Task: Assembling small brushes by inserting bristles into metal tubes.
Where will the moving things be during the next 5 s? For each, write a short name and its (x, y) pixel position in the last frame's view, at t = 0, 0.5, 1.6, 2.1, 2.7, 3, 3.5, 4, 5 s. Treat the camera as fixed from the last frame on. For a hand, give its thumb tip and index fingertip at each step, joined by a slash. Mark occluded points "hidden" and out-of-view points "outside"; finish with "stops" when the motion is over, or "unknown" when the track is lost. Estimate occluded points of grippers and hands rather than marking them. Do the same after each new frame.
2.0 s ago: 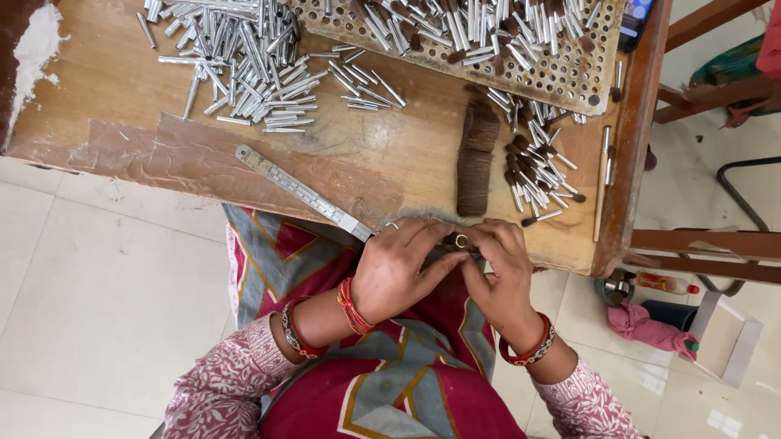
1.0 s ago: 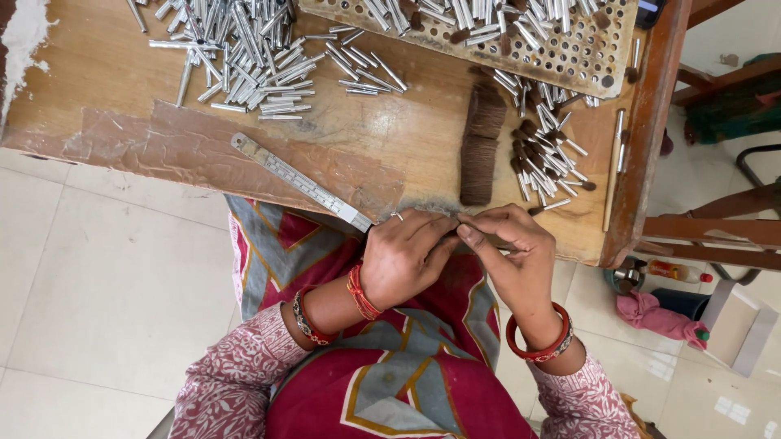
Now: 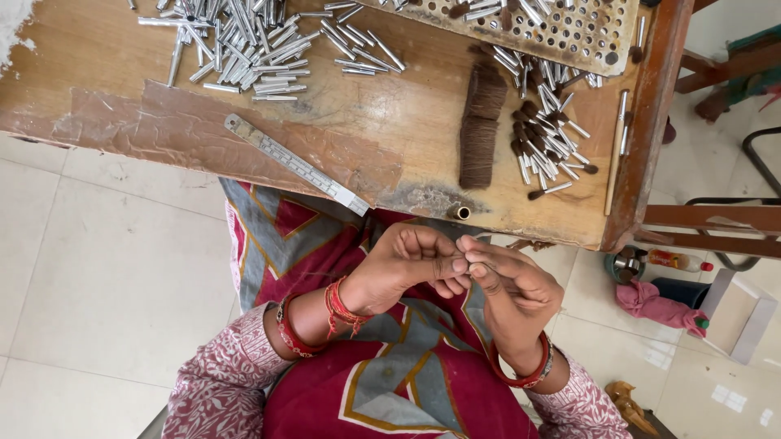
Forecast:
left hand: (455, 263)/(463, 264) (449, 262)/(452, 263) (347, 86)/(346, 75) (442, 241)/(448, 234) (451, 244)/(454, 245) (444, 235)/(444, 232) (444, 240)/(447, 232) stops
right hand: (479, 266)/(478, 254) (464, 277)/(467, 245) (472, 259)/(475, 243) (481, 265)/(481, 255) (478, 263)/(482, 253) (469, 257)/(472, 243) (469, 262)/(471, 238) (465, 274)/(486, 233) (454, 281)/(478, 244)

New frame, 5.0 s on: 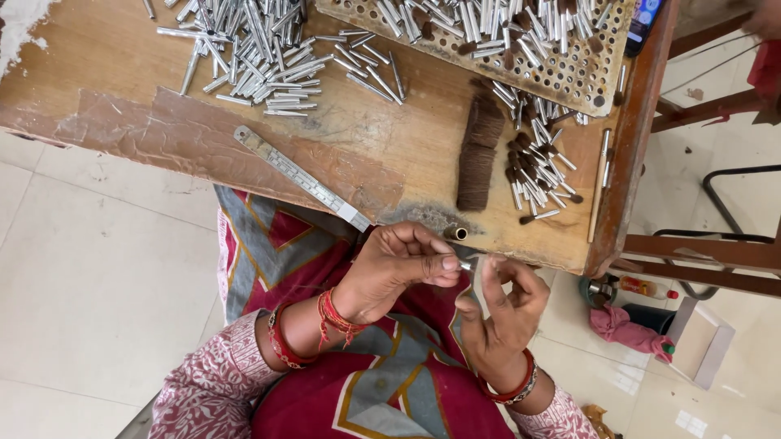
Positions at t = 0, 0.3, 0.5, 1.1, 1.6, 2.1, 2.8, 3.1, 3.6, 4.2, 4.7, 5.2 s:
silver metal tube: (464, 265) (455, 270) (444, 256) (429, 226) (423, 203) (443, 222) (458, 242) (460, 256) (460, 265) (454, 257) (407, 253) (382, 242)
thin wooden stick with metal tip: (599, 185) (599, 185) (599, 185) (541, 228) (489, 265) (477, 263) (565, 197) (602, 170) stops
tuft of brown bristles: (476, 268) (468, 261) (463, 256) (449, 241) hidden hidden hidden hidden hidden hidden (399, 247) (369, 233)
left hand: (443, 260)/(445, 253) (442, 266)/(442, 257) (436, 265)/(440, 252) (424, 229)/(428, 222) (416, 208)/(417, 196) (436, 228)/(434, 218) (453, 256)/(453, 241) (457, 268)/(455, 254) (455, 275)/(455, 264) (447, 275)/(441, 251) (357, 258)/(364, 240) (326, 240)/(338, 210)
right hand: (454, 296)/(479, 261) (464, 279)/(473, 259) (462, 273)/(473, 257) (603, 195)/(607, 196) (499, 277)/(502, 256) (482, 278)/(482, 255) (530, 232)/(536, 219) (468, 263)/(470, 246) (469, 265)/(472, 255) (457, 271)/(459, 257) (412, 262)/(413, 247) (389, 250)/(386, 235)

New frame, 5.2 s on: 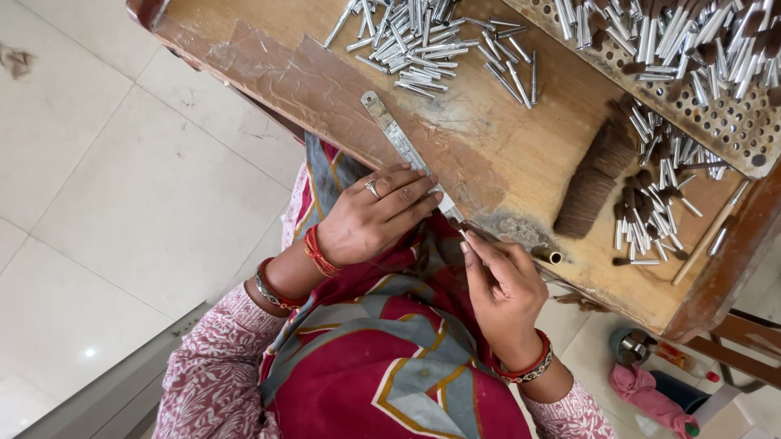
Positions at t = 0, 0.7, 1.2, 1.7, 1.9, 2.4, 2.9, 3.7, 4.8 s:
silver metal tube: (465, 237) (462, 234) (497, 257) (546, 269) (567, 275) hidden hidden hidden hidden
tuft of brown bristles: (455, 224) (454, 223) (503, 255) (540, 265) (555, 269) hidden hidden hidden hidden
left hand: (413, 220)/(438, 194) (432, 224)/(441, 197) (490, 270)/(494, 254) (517, 289)/(513, 277) (558, 279)/(558, 256) (577, 212)/(589, 200) (581, 227)/(614, 183) (565, 233)/(609, 196) (563, 233)/(578, 213)
right hand: (468, 247)/(473, 232) (464, 249)/(469, 232) (516, 271)/(518, 260) (526, 275)/(524, 273) (580, 274)/(586, 269) (584, 283)/(570, 253) (583, 274)/(576, 247) (567, 269)/(568, 258) (539, 267)/(559, 243)

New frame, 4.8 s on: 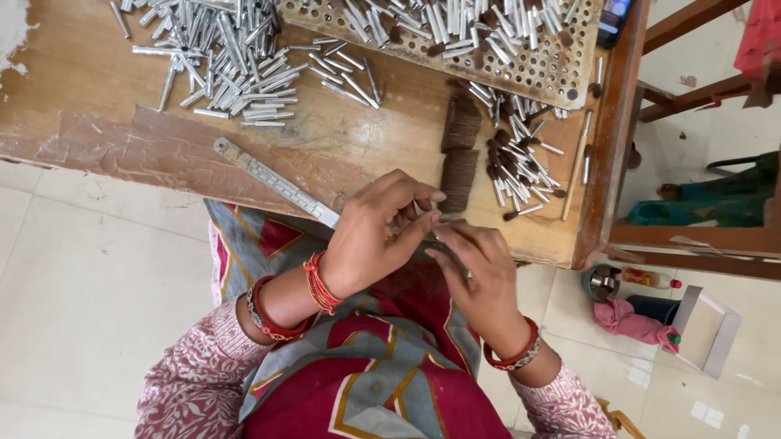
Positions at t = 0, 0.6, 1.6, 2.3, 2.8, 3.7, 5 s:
small brass shaping cup: (442, 231) (442, 231) (442, 231) (442, 231) (442, 231) (442, 231) (487, 253)
tuft of brown bristles: (430, 216) (452, 222) (460, 228) hidden hidden (461, 268) (496, 256)
left hand: (431, 217)/(437, 196) (429, 233)/(427, 174) (458, 215)/(458, 193) (452, 221)/(455, 204) (460, 211)/(453, 199) (446, 269)/(444, 264) (471, 262)/(481, 241)
right hand: (435, 253)/(438, 226) (478, 244)/(483, 224) (466, 253)/(466, 236) (467, 247)/(463, 236) (459, 253)/(456, 234) (455, 277)/(465, 260) (508, 262)/(508, 255)

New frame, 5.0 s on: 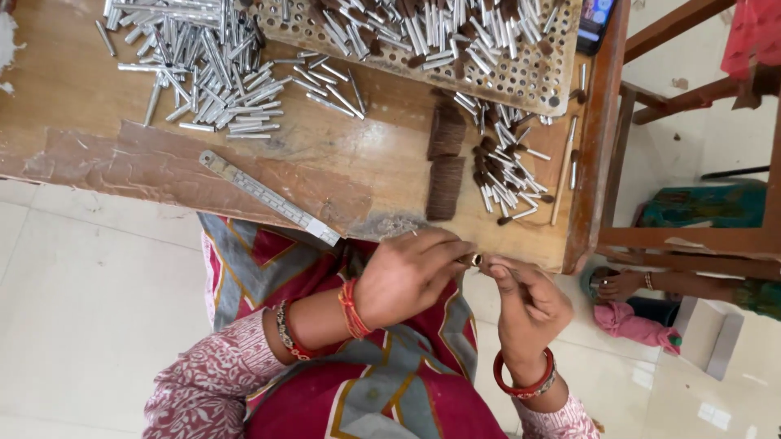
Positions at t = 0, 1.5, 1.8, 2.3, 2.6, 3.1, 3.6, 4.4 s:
small brass shaping cup: (475, 260) (435, 260) (435, 256) (429, 253) (433, 254) (433, 254) (434, 252) (424, 249)
silver metal tube: hidden hidden hidden (345, 117) (344, 138) (295, 135) stops
tuft of brown bristles: (484, 262) (424, 255) hidden hidden hidden hidden hidden (427, 246)
left hand: (458, 269)/(467, 248) (414, 269)/(415, 228) (321, 139)/(331, 130) (318, 134)/(321, 112) (312, 153)/(319, 139) (345, 191)/(347, 152) (432, 268)/(418, 243) (416, 263)/(417, 245)
right hand: (496, 268)/(496, 260) (435, 264)/(440, 246) (436, 257)/(439, 241) (430, 260)/(432, 244) (429, 260)/(432, 243) (428, 259)/(432, 243) (446, 264)/(442, 241) (429, 258)/(429, 238)

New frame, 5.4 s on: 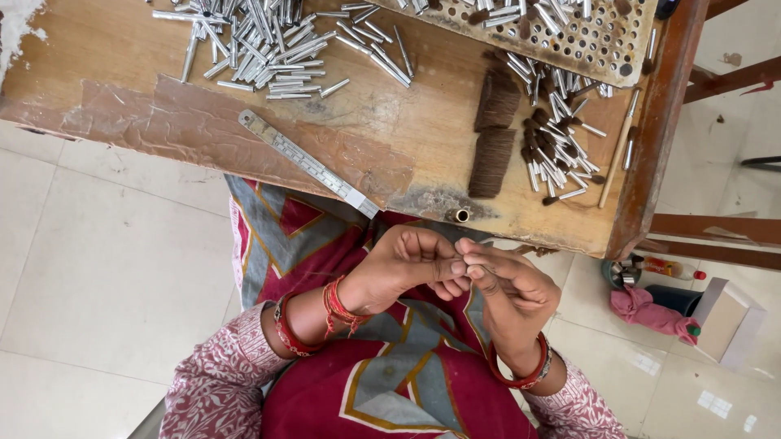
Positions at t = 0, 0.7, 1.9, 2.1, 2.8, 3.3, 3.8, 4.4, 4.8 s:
silver metal tube: (334, 87) (334, 87) (451, 260) (460, 265) (454, 260) (459, 257) (460, 259) (464, 266) (464, 256)
left hand: (456, 266)/(463, 267) (445, 278)/(448, 276) (439, 244)/(442, 237) (446, 249)/(449, 245) (443, 247)/(441, 242) (444, 247)/(445, 240) (445, 254)/(445, 243) (445, 258)/(447, 250) (441, 250)/(443, 241)
right hand: (476, 269)/(477, 256) (465, 283)/(464, 260) (481, 271)/(483, 266) (481, 269)/(483, 260) (467, 267)/(469, 253) (468, 272)/(470, 249) (463, 284)/(488, 234) (477, 278)/(478, 260) (453, 288)/(479, 249)

